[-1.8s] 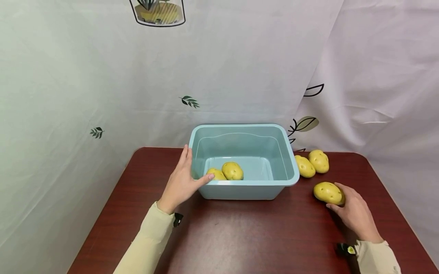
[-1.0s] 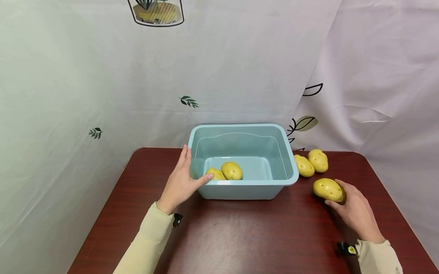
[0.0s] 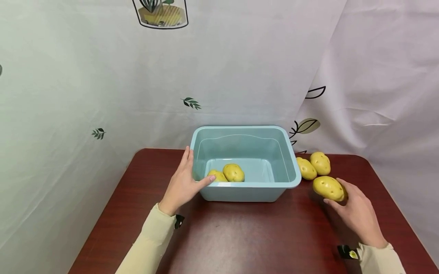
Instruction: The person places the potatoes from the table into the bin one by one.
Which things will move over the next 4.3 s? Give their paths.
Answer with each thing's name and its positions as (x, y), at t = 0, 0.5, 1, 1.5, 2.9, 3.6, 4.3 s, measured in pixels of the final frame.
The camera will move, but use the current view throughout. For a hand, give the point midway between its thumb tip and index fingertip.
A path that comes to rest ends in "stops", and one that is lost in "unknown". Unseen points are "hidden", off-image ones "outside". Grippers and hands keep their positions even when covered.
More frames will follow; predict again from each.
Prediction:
yellow potato: (329, 189) (329, 186) (330, 184) (330, 182) (326, 171) (317, 167) (308, 162)
right hand: (332, 192) (332, 190) (333, 188) (332, 184) (327, 174) (319, 170) (308, 165)

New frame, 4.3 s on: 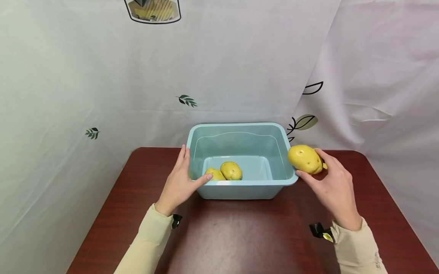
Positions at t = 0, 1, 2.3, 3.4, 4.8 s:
yellow potato: (305, 159) (290, 156) (271, 154) (265, 159) (260, 157)
right hand: (306, 163) (291, 160) (271, 157) (264, 161) (284, 160)

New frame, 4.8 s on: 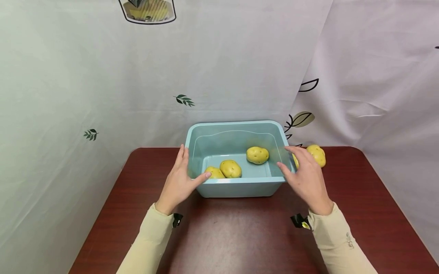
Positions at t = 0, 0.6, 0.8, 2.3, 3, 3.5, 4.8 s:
right hand: (281, 157) (293, 157) (297, 157) (304, 161) (303, 162) stops

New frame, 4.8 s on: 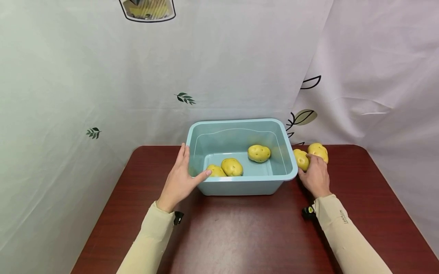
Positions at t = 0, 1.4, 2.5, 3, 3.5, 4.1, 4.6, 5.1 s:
yellow potato: (301, 160) (301, 162) (304, 163) (306, 162) (307, 160) (307, 156) (307, 155) (307, 152)
right hand: (303, 162) (302, 165) (305, 166) (308, 165) (310, 164) (311, 161) (311, 158) (311, 156)

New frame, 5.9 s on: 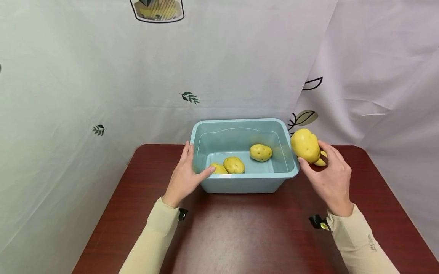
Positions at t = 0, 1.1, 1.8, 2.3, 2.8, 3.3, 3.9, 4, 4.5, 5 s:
yellow potato: (306, 146) (291, 147) (284, 149) (278, 151) (276, 152) (275, 154) (275, 156) (274, 161) hidden hidden
right hand: (308, 151) (295, 151) (286, 153) (281, 155) (278, 157) (277, 158) (277, 159) (277, 159) (280, 157) (291, 154)

